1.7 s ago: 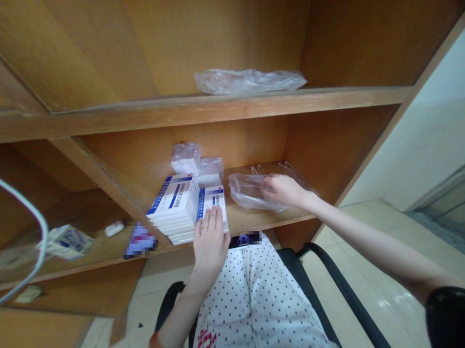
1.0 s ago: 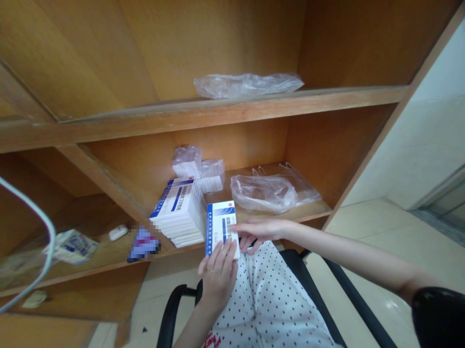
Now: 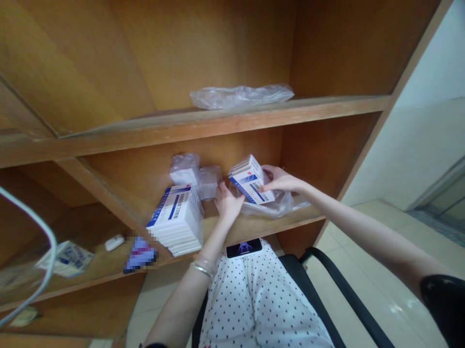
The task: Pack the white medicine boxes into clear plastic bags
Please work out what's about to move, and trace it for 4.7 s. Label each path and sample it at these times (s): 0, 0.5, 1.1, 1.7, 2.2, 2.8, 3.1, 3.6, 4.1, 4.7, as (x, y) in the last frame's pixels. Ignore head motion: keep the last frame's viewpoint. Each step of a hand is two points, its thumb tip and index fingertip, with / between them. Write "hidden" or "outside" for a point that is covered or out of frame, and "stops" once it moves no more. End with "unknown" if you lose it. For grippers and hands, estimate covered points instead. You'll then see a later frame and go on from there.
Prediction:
stack of white and blue medicine boxes: (251, 181) (250, 200) (251, 209) (251, 209) (251, 209) (252, 210) (241, 212) (236, 215) stops
clear plastic bag: (266, 204) (252, 210) (253, 216) (254, 215) (253, 213) (251, 203) (240, 203) (236, 207) (237, 215) (235, 212)
left hand: (240, 194)/(228, 184) (217, 194)/(220, 185) (221, 202)/(224, 203) (222, 207)/(225, 206) (222, 199)/(227, 203) (213, 179)/(216, 179) (212, 172)/(210, 177) (200, 178)/(202, 183) (224, 189)/(225, 179) (221, 185)/(223, 179)
right hand: (261, 191)/(255, 170) (263, 210)/(250, 188) (254, 202)/(249, 195) (274, 199)/(277, 207) (285, 209)/(285, 206) (274, 156)/(274, 165) (265, 151)/(272, 152) (258, 171)/(267, 182) (237, 200)/(228, 184) (240, 177)/(243, 182)

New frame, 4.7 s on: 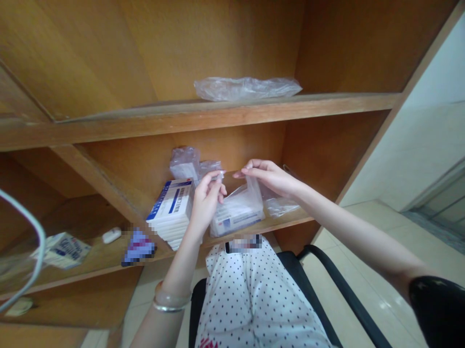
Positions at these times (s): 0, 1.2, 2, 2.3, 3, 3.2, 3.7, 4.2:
stack of white and blue medicine boxes: (237, 213) (235, 217) (239, 214) (240, 213) (238, 204) (223, 165) (202, 164) (206, 166)
clear plastic bag: (238, 207) (234, 212) (239, 211) (240, 211) (238, 202) (223, 162) (202, 161) (206, 163)
left hand: (223, 179)/(225, 174) (222, 189)/(221, 184) (216, 197)/(219, 198) (219, 203)/(222, 204) (210, 192)/(215, 191) (205, 171)/(204, 164) (210, 181)/(205, 174) (218, 184)/(204, 176)
right hand: (243, 172)/(246, 177) (230, 193)/(230, 194) (254, 201)/(252, 208) (251, 199)/(254, 197) (247, 210)/(247, 196) (229, 166)/(238, 160) unknown

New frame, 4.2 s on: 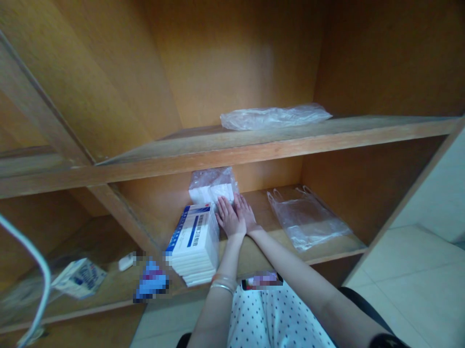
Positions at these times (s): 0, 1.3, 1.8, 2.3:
clear plastic bag: (307, 220) (284, 219) (265, 221) (262, 235)
left hand: (237, 207)/(223, 197) (252, 216)/(252, 218) (234, 215)/(236, 213) (235, 210)/(235, 209)
right hand: (231, 212)/(232, 198) (255, 215)/(253, 208) (280, 205)/(278, 199) (269, 204)/(266, 190)

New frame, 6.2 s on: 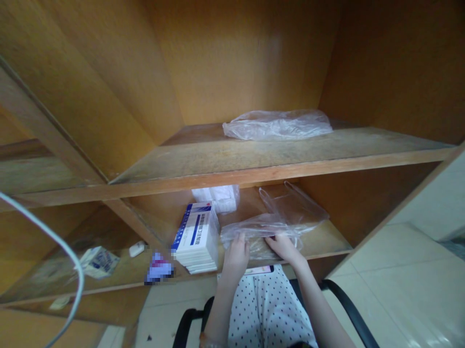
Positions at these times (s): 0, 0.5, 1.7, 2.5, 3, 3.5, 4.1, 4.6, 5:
clear plastic bag: (260, 237) (257, 239) (257, 239) (257, 239) (251, 242) (263, 242) stops
stack of white and blue medicine boxes: (195, 230) (195, 230) (195, 230) (195, 230) (198, 222) (198, 224) (222, 229) (274, 221) (260, 219)
left hand: (246, 242)/(246, 233) (248, 248)/(254, 249) (241, 247)/(241, 252) (249, 234)/(251, 237) (220, 230)/(214, 222) (212, 233)/(212, 223) (243, 246)/(250, 236) (269, 269)/(269, 244) (264, 266)/(260, 245)
right hand: (267, 235)/(260, 230) (265, 222)/(262, 232) (268, 234)/(264, 229) (266, 227)/(261, 228) (261, 228)/(257, 229) (226, 229)/(221, 231) (233, 222)/(232, 222) (277, 218)/(276, 197) (270, 233)/(258, 202)

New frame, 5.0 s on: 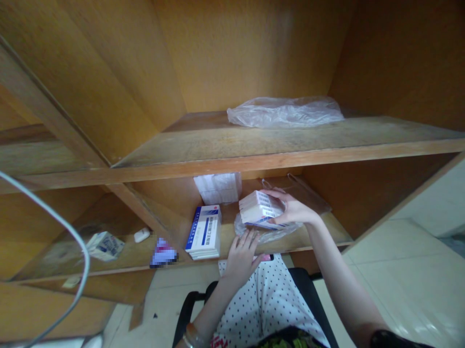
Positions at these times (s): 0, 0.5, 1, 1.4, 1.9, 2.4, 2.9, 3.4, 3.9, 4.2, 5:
clear plastic bag: (266, 229) (263, 221) (263, 222) (262, 221) (272, 220) (273, 219) (275, 213) (263, 207) (258, 214) (258, 218) (270, 222)
stack of white and blue medicine boxes: (262, 210) (268, 215) (266, 218) (264, 212) (272, 212) (272, 212) (270, 210) (263, 214) (258, 218) (266, 224) (267, 230)
left hand: (264, 254)/(261, 235) (251, 238)/(251, 233) (247, 227)/(242, 214) (252, 229)/(256, 214) (265, 229)/(268, 214) (267, 231)/(266, 212) (257, 215)/(262, 212) (235, 196)/(239, 194) (231, 197)/(231, 202) (224, 190)/(221, 193) (267, 203)/(276, 201)
right hand: (272, 224)/(261, 193) (279, 226)/(258, 203) (276, 228)/(256, 205) (267, 220)/(257, 198) (296, 216)/(288, 202) (298, 216)/(299, 216) (304, 208)/(311, 213) (296, 189)/(295, 189) (291, 197)/(293, 198) (300, 190)/(301, 194) (265, 194)/(263, 189)

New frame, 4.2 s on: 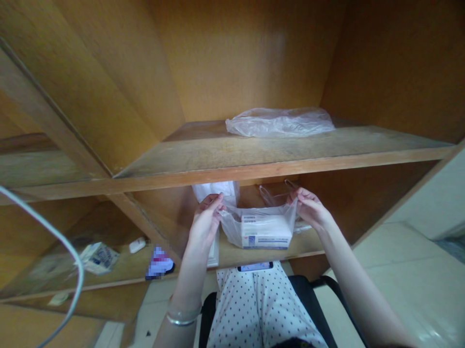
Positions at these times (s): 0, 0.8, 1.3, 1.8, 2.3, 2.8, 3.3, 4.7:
clear plastic bag: (259, 225) (268, 229) (267, 237) (263, 230) (265, 231) (263, 235) (262, 236) (257, 227)
stack of white and blue medicine boxes: (265, 231) (267, 237) (267, 241) (263, 236) (264, 236) (263, 239) (262, 239) (257, 230)
left hand: (224, 197)/(220, 200) (267, 210)/(274, 208) (271, 206)/(275, 198) (258, 200)/(261, 209) (265, 213)/(268, 201) (256, 218)/(257, 221) (256, 210)/(258, 209) (237, 213)/(241, 211)
right hand: (298, 196)/(299, 200) (264, 201)/(262, 195) (262, 207)/(256, 210) (264, 200)/(259, 198) (271, 200)/(266, 200) (266, 226)/(260, 232) (265, 223)/(254, 217) (282, 232)/(274, 226)

